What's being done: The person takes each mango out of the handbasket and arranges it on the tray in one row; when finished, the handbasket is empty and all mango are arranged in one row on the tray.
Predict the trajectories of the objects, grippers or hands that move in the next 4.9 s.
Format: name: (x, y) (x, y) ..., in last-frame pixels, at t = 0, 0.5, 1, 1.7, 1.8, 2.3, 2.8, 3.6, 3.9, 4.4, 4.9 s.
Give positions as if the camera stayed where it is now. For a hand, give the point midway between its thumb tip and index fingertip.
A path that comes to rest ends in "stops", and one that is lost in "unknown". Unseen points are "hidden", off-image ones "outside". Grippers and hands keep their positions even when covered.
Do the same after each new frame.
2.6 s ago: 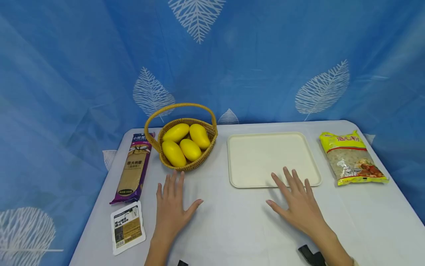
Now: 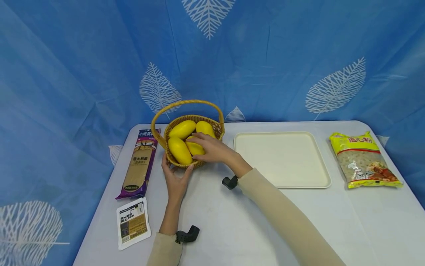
yellow mango: (196, 146) (195, 146) (195, 146) (194, 142) (196, 142) (203, 138) (229, 135) (250, 147) (248, 152) stops

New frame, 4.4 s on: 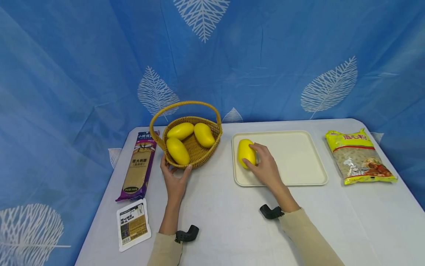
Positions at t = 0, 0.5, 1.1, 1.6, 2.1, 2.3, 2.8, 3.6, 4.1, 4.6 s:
yellow mango: (204, 135) (204, 135) (204, 135) (204, 135) (202, 134) (201, 134) (201, 135) (201, 135) (200, 132) (213, 133)
right hand: (248, 153) (250, 148) (214, 140) (201, 140) (199, 138) (198, 139) (199, 139) (199, 139) (199, 136) (213, 141)

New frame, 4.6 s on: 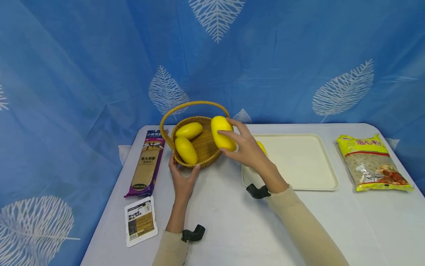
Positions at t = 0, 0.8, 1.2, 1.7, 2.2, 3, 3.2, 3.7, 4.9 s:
yellow mango: (223, 134) (272, 141) (279, 149) (277, 153) stops
right hand: (222, 141) (271, 147) (278, 153) (276, 157) (276, 156) (273, 155) (261, 151) (216, 148) (183, 155)

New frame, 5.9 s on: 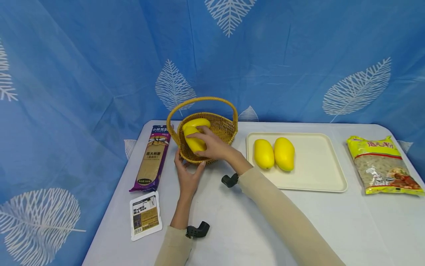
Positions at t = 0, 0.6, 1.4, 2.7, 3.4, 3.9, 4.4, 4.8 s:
yellow mango: (195, 140) (209, 135) (247, 131) (306, 147) (304, 154) stops
right hand: (192, 146) (206, 140) (246, 138) (305, 151) (302, 155) (301, 154) (302, 155) (296, 146)

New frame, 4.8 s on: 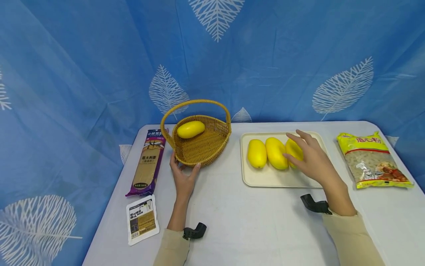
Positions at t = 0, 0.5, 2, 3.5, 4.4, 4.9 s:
yellow mango: (191, 130) (191, 130) (191, 130) (191, 136) (195, 134) (198, 136)
right hand: (288, 145) (235, 150) (195, 135) (188, 137) (193, 139) (197, 141)

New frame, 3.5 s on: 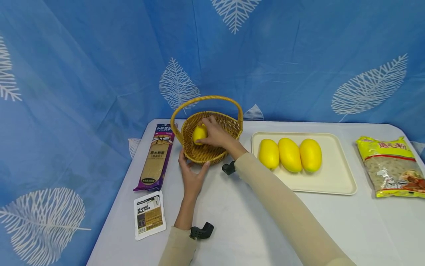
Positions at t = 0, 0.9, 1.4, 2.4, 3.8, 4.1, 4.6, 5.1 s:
yellow mango: (201, 133) (205, 132) (208, 134) (234, 139) (339, 150) (337, 154) (332, 159) (333, 159)
right hand: (198, 134) (203, 136) (207, 138) (235, 148) (343, 156) (341, 158) (334, 162) (334, 161)

